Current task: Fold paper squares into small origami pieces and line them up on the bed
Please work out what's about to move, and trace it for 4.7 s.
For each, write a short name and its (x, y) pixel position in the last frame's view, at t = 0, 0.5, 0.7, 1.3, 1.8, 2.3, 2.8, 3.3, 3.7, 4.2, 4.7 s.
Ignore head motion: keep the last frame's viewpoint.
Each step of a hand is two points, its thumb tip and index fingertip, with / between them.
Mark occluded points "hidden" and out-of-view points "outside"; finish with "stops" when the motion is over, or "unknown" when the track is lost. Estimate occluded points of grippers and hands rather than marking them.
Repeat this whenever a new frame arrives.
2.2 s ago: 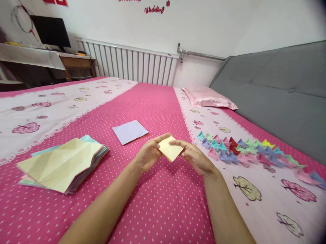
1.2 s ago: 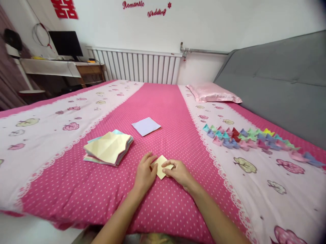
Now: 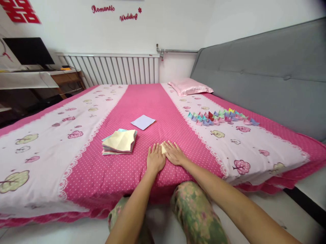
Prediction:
small folded yellow paper: (164, 147) (164, 146) (164, 146) (166, 147) (169, 156) stops

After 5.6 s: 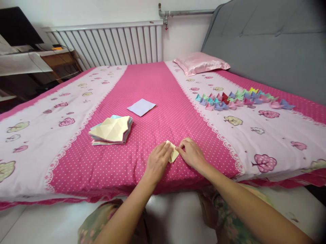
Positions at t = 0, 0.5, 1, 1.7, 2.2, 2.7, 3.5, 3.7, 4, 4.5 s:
left hand: (169, 155)/(174, 148) (169, 167)/(174, 154) (168, 168)/(171, 151) (168, 166)/(166, 150) (165, 159)/(168, 147) (169, 147)/(167, 146) (171, 149)/(169, 147) stops
right hand: (177, 147)/(180, 151) (178, 147)/(179, 151) (178, 146)/(179, 151) (184, 149)/(179, 148) (179, 151)/(170, 146) (177, 147)/(175, 137) (177, 149)/(173, 134) (177, 149)/(173, 134) (176, 149)/(172, 135) (175, 152)/(173, 147)

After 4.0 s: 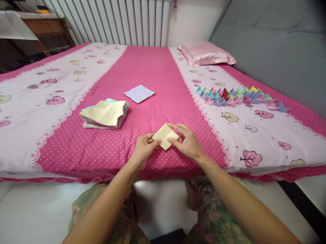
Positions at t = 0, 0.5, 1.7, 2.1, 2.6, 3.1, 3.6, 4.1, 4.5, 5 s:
left hand: (165, 140)/(163, 138) (165, 140)/(163, 138) (156, 139)/(165, 139) (166, 139)/(169, 142) (166, 140)/(167, 139) (164, 139)/(166, 138) (166, 140)/(167, 140) (167, 142)/(164, 149) (165, 141)/(163, 146) (163, 139)/(165, 140)
right hand: (171, 138)/(168, 124) (169, 141)/(168, 137) (175, 141)/(168, 141) (174, 143)/(168, 144) (169, 140)/(172, 132) (172, 137)/(171, 128) (170, 138)/(170, 135) (167, 141)/(168, 140) (169, 141)/(172, 142) (173, 136)/(172, 139)

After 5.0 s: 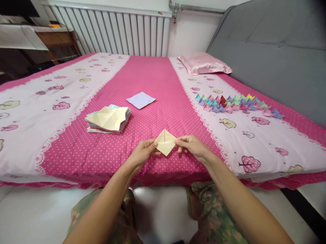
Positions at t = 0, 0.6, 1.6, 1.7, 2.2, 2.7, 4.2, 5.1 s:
small folded yellow paper: (166, 142) (165, 141) (170, 150) (169, 148) (161, 143) (163, 147) (167, 148) (169, 151)
left hand: (164, 143)/(166, 144) (163, 146)/(163, 145) (166, 150)/(170, 146) (165, 148)/(170, 146) (167, 146)/(166, 147) (168, 146)/(168, 149) (168, 150)/(167, 149) (165, 151)/(169, 147)
right hand: (174, 141)/(173, 144) (173, 138)/(173, 143) (171, 141)/(178, 142) (173, 140)/(174, 140) (169, 143)/(168, 144) (168, 146)/(166, 142) (166, 150)/(172, 143) (168, 148)/(170, 144)

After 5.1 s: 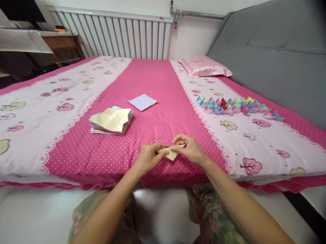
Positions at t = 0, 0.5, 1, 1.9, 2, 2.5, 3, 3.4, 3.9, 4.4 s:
small folded yellow paper: (171, 152) (169, 147) (168, 146) (167, 148) (168, 149) (166, 150) (168, 146) (166, 148) (166, 146) (166, 140)
left hand: (168, 151)/(171, 148) (167, 147)/(168, 148) (168, 147)/(167, 148) (169, 148)/(170, 148) (170, 149)/(168, 146) (164, 150)/(168, 139) (166, 152)/(167, 138) (163, 150)/(166, 133) (165, 145)/(163, 131) (167, 145)/(167, 140)
right hand: (171, 149)/(173, 145) (174, 142)/(172, 144) (169, 146)/(169, 141) (169, 144)/(166, 140) (167, 148)/(166, 140) (168, 150)/(166, 138) (168, 148)/(166, 140) (172, 145)/(163, 140) (172, 145)/(164, 143) (174, 146)/(164, 140)

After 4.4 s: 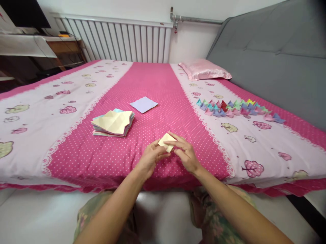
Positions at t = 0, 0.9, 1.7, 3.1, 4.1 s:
small folded yellow paper: (167, 142) (172, 150) (173, 151) (167, 153) (167, 153)
left hand: (168, 147)/(169, 142) (177, 154)/(175, 155) (180, 158)/(177, 156) (164, 150)/(162, 150) (163, 153)/(165, 155)
right hand: (175, 149)/(165, 142) (172, 144)/(172, 147) (173, 141)/(173, 148) (170, 151)/(171, 146) (173, 152)/(170, 153)

